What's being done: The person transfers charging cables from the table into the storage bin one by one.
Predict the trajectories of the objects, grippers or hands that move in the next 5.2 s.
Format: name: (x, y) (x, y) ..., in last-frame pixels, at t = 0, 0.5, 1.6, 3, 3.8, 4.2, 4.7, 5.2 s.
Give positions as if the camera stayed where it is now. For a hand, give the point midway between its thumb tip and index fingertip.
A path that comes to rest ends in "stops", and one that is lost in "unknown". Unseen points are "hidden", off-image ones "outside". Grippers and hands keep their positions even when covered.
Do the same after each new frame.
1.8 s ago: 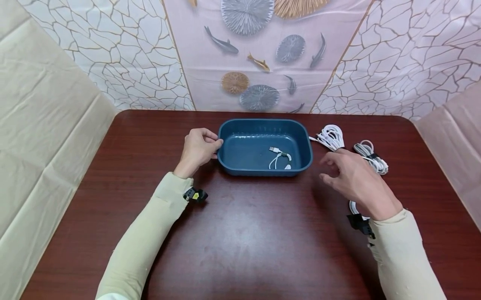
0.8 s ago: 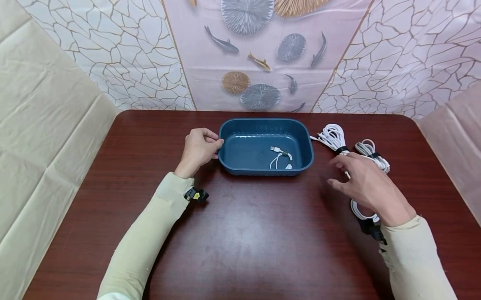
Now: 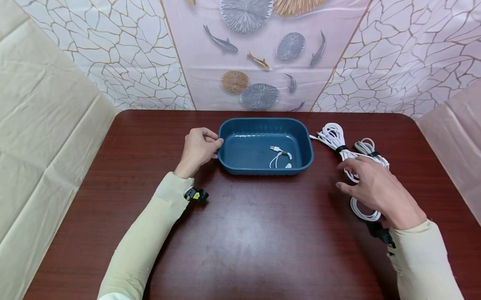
small white cable coil with yellow tie: (365, 208) (365, 208) (365, 208) (364, 205) (363, 203) (363, 202) (361, 202) (359, 201)
right hand: (341, 175) (345, 179) (351, 188) (357, 200) (358, 202) (359, 201) (356, 202) (354, 201)

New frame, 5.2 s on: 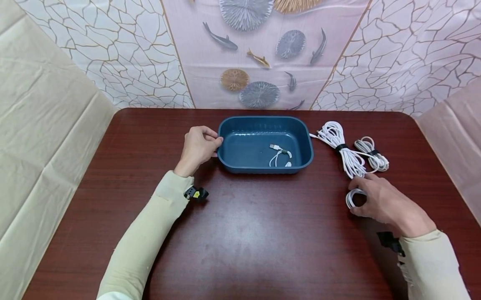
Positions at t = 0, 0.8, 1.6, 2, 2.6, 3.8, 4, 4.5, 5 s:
small white cable coil with yellow tie: (358, 199) (355, 196) (351, 192) (349, 189) (346, 185) (343, 180) (342, 180) stops
right hand: (354, 200) (350, 197) (346, 191) (344, 188) (341, 184) (338, 180) (338, 179) (337, 177) (335, 176)

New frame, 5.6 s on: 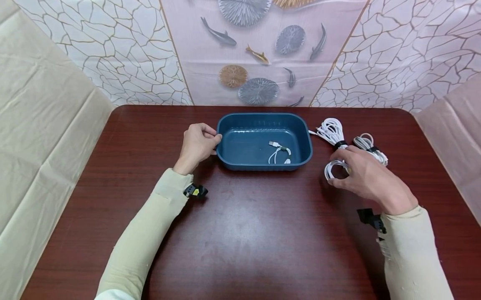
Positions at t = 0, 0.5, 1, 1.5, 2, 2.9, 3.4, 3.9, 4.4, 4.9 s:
small white cable coil with yellow tie: (337, 172) (334, 169) (331, 167) (329, 164) (329, 161) (326, 157) (322, 154) (318, 153) (317, 152) (315, 149)
right hand: (333, 170) (329, 168) (327, 166) (325, 163) (325, 160) (322, 156) (318, 153) (315, 151) (314, 150) (313, 148)

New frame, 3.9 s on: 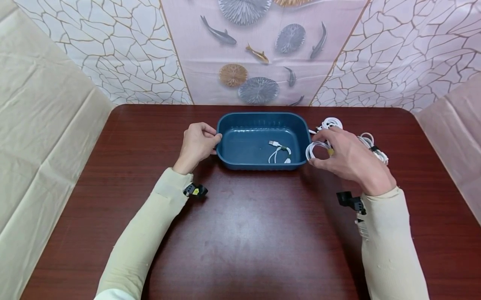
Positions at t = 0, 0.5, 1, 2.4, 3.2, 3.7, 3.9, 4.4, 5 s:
small white cable coil with yellow tie: (319, 152) (317, 151) (315, 148) (309, 145) (306, 142) (305, 141) (304, 140) (302, 139) (301, 138)
right hand: (315, 151) (314, 149) (313, 147) (307, 142) (304, 140) (303, 139) (302, 138) (300, 137) (298, 136)

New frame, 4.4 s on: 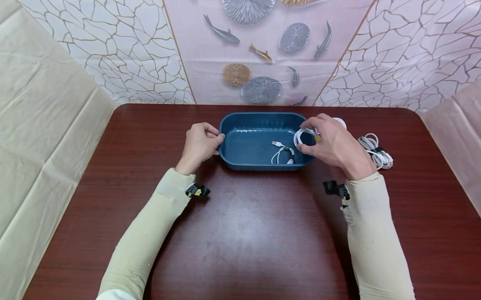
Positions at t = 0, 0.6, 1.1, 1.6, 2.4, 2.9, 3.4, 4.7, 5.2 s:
small white cable coil with yellow tie: (306, 139) (304, 138) (300, 136) (299, 135) (295, 134) (291, 135) (289, 135) (284, 135) (282, 135)
right hand: (304, 137) (302, 136) (299, 135) (297, 133) (294, 132) (290, 132) (288, 131) (283, 132) (281, 133)

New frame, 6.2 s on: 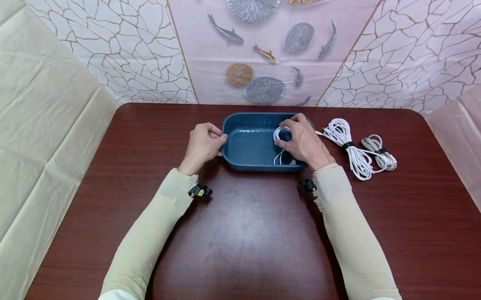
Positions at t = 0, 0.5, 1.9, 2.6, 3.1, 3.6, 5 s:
right hand: (283, 134) (282, 135) (286, 141) (286, 141) (286, 142) (288, 143) (292, 140)

